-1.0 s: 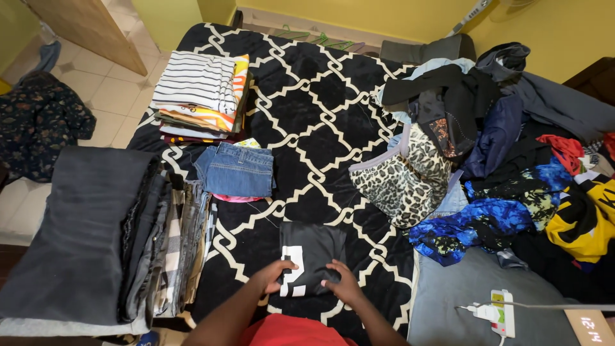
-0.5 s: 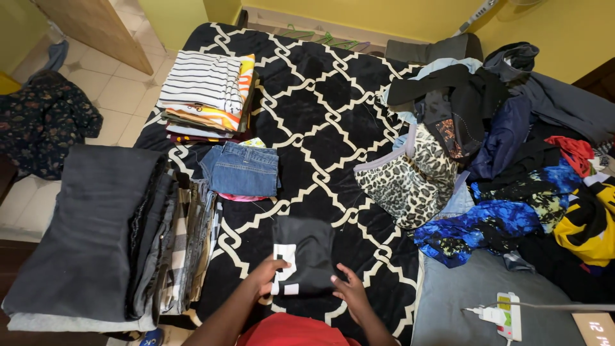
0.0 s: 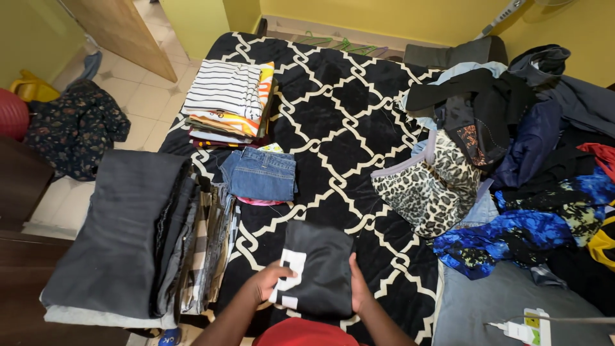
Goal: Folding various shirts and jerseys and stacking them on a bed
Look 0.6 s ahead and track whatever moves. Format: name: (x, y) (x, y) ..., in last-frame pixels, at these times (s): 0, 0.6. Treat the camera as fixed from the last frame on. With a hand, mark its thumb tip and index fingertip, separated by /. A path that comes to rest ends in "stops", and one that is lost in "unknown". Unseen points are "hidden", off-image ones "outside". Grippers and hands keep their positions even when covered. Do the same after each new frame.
right hand: (349, 256)/(324, 262) (333, 277)/(329, 267)

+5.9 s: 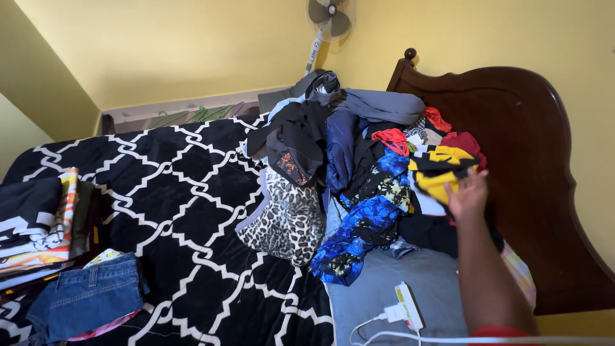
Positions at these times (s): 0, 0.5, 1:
yellow jersey with black and white stripes: (440, 175) (290, 230) (253, 276)
right hand: (478, 171)/(467, 169) (364, 286)/(330, 311) unknown

